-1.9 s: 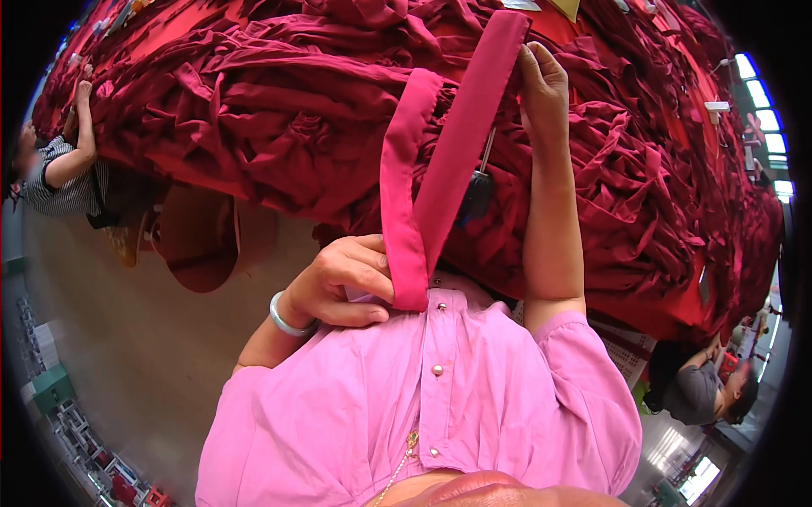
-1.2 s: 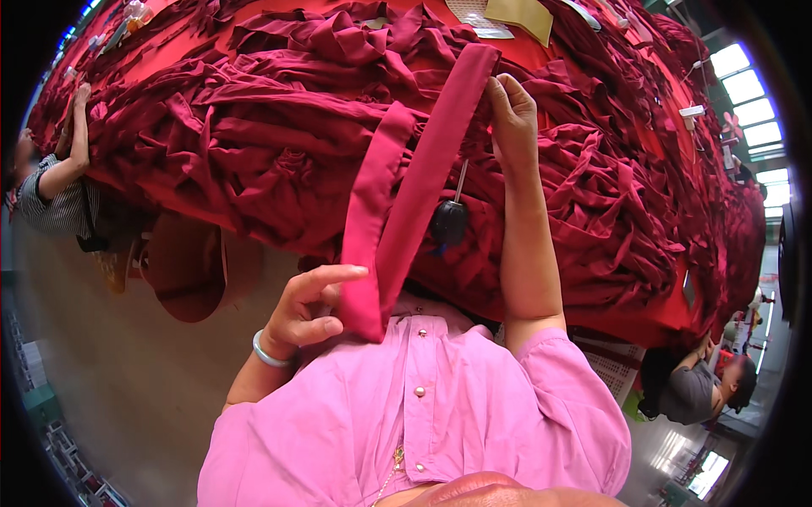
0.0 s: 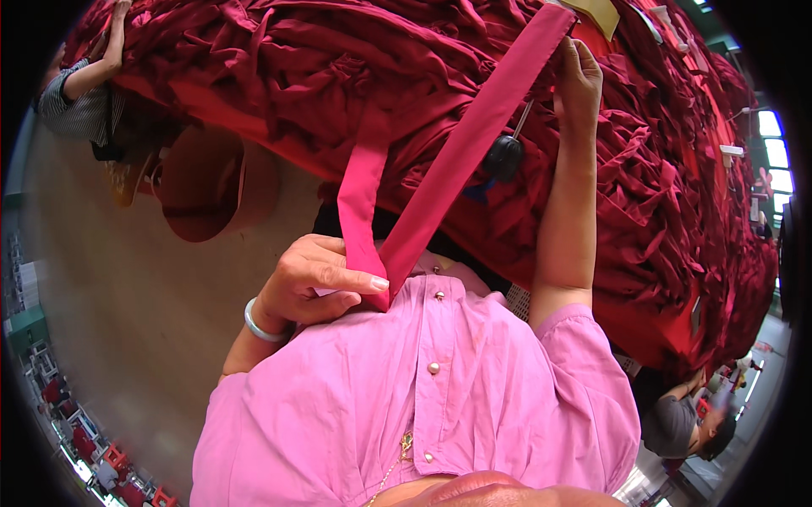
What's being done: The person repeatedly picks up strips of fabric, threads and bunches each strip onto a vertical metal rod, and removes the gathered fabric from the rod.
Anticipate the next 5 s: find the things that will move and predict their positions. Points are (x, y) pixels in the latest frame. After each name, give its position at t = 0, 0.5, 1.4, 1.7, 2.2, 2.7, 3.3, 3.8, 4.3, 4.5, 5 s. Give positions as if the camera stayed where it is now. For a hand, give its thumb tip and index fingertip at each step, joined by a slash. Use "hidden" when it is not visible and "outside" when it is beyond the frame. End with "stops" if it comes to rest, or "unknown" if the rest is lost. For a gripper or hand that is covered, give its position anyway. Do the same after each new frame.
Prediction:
crimson fabric strip: (459, 158) (468, 164) (439, 189) (438, 194) (411, 194) (474, 96) (501, 79) (495, 55) (491, 62) (487, 73) (474, 88)
left hand: (362, 296)/(382, 284) (392, 326)/(415, 315) (378, 326)/(408, 331) (378, 327)/(403, 329) (273, 320)/(271, 331) (311, 168)/(316, 149) (505, 65)/(509, 72) (464, 85)/(457, 87) (440, 121)/(428, 121) (431, 147)/(416, 144) (400, 181)/(382, 182)
right hand: (567, 42)/(557, 40) (581, 40)/(576, 46) (467, 156)/(459, 168) (473, 153)/(461, 173) (465, 150)/(455, 172) (435, 161)/(430, 179) (410, 205)/(409, 210) (463, 168)/(447, 167) (520, 58)/(504, 56) (519, 52)/(507, 54) (529, 56)/(517, 67)

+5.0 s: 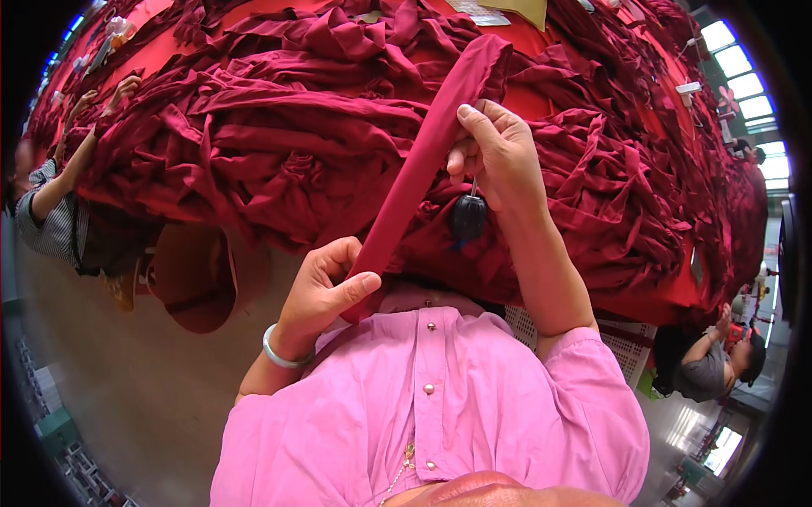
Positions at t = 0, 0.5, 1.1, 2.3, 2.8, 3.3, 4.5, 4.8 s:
crimson fabric strip: (421, 165) (409, 183) (402, 196) (442, 134) (428, 139) (416, 153) (399, 13) (442, 32)
left hand: (377, 277)/(363, 278) (360, 291)/(349, 288) (354, 295)/(370, 281) (415, 189)/(424, 186) (391, 219)/(393, 218) (364, 272)/(363, 266) outside outside
right hand: (467, 106)/(458, 122) (472, 100)/(461, 112) (464, 101)/(458, 115) (414, 227)/(408, 232) (407, 251)/(400, 257) (447, 135)/(436, 134) (475, 33)/(473, 36) (482, 46)/(482, 55)

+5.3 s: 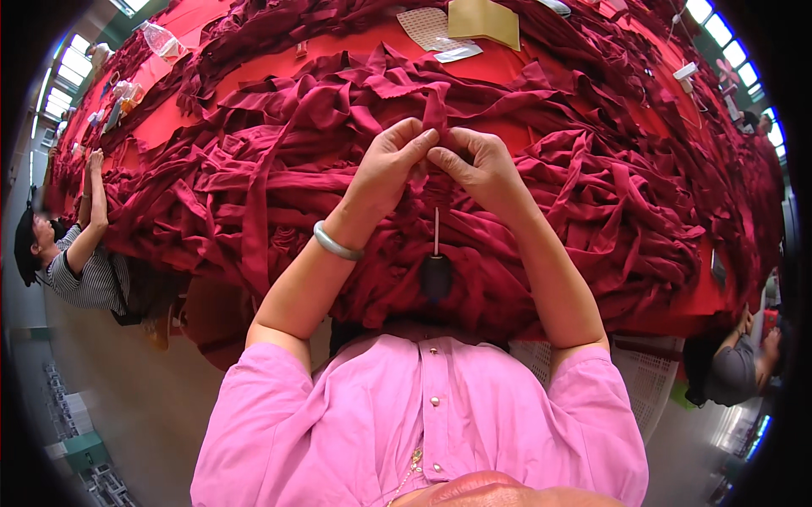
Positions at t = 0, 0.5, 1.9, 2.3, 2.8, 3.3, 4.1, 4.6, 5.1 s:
crimson fabric strip: (434, 114) (439, 103) (436, 126) (431, 162) (433, 111) (438, 123) (437, 129) (441, 153) (442, 157)
left hand: (429, 129)/(433, 135) (420, 70)/(442, 77) (419, 98)/(420, 101) (419, 164)/(412, 172) (423, 69)/(424, 79) (427, 86)/(432, 92) (426, 95)/(431, 97) (434, 95)/(439, 102) (434, 88)/(451, 88)
right hand: (432, 149)/(436, 155) (445, 124)/(449, 147) (434, 127)/(450, 143) (445, 176)/(467, 187) (432, 123)/(439, 137) (433, 150)/(448, 161) (439, 131)/(457, 147) (443, 101)/(461, 125) (449, 105)/(467, 128)

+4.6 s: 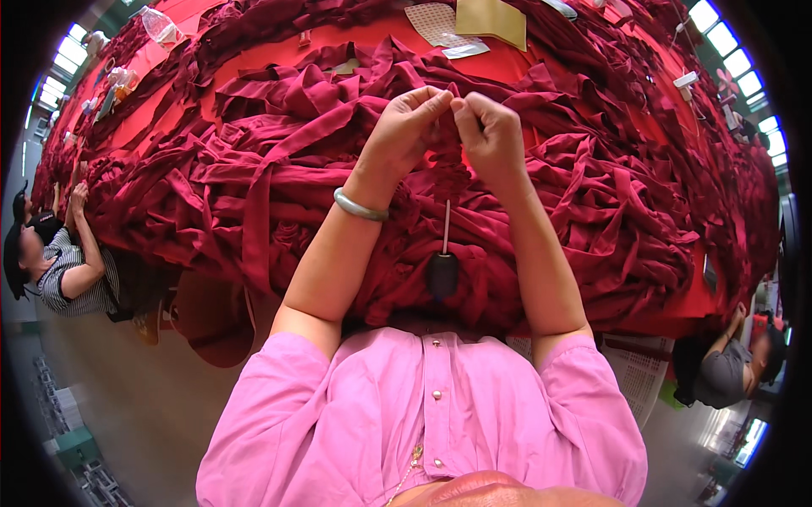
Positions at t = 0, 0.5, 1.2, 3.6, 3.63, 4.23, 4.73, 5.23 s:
crimson fabric strip: (448, 152) (449, 156) (448, 158) (511, 39) (514, 48) (572, 63) (501, 74) (375, 116)
left hand: (443, 93)/(448, 101) (444, 86)/(461, 87) (442, 67)/(447, 67) (488, 39)/(485, 42) (477, 47)/(472, 50) (464, 54)/(459, 55) (371, 65)/(366, 89) unknown
right hand: (453, 100)/(469, 124) (460, 104)/(476, 128) (447, 92)/(463, 105) (548, 58)/(541, 50) (559, 63)/(551, 52) (715, 129)/(710, 109) (731, 185)/(734, 174) outside

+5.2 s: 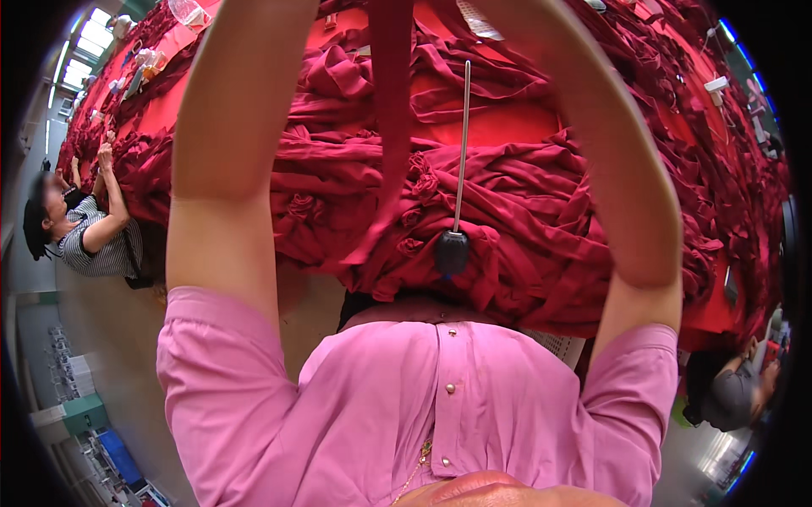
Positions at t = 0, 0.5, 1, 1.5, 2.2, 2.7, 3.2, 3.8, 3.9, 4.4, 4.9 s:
crimson fabric strip: (392, 89) (342, 33) (460, 53) (461, 66) (472, 60) (469, 75) (459, 72) (471, 91) (469, 104) stops
right hand: outside (477, 46)/(473, 55) (474, 65)/(474, 67) (474, 61)/(465, 65) (480, 65)/(486, 64) (481, 89)/(484, 95) (468, 70)/(481, 89) (463, 114)/(473, 126) (461, 152)/(472, 162) (462, 152)/(470, 165) (461, 123)/(461, 148)

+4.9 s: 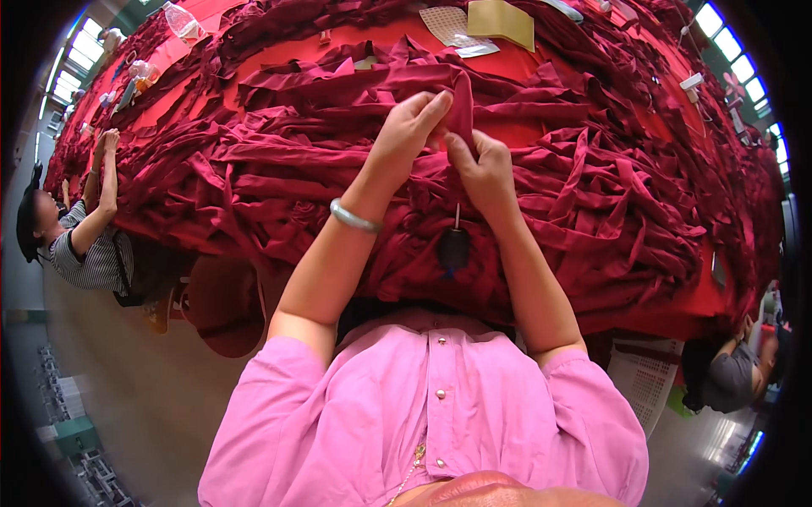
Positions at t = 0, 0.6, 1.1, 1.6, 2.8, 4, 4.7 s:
crimson fabric strip: (461, 112) (459, 120) (457, 111) (457, 108) (456, 113) (454, 106) (460, 139)
left hand: (450, 100)/(455, 119) (453, 83)/(464, 91) (449, 79)/(456, 91) (445, 84)/(452, 95) (439, 80)/(440, 85) (439, 69)/(447, 74) (447, 72)/(448, 67)
right hand: (454, 130)/(454, 154) (452, 146)/(457, 155) (452, 130)/(464, 149) (448, 127)/(463, 137) (453, 131)/(458, 137) (454, 106)/(469, 122) (454, 101)/(472, 113)

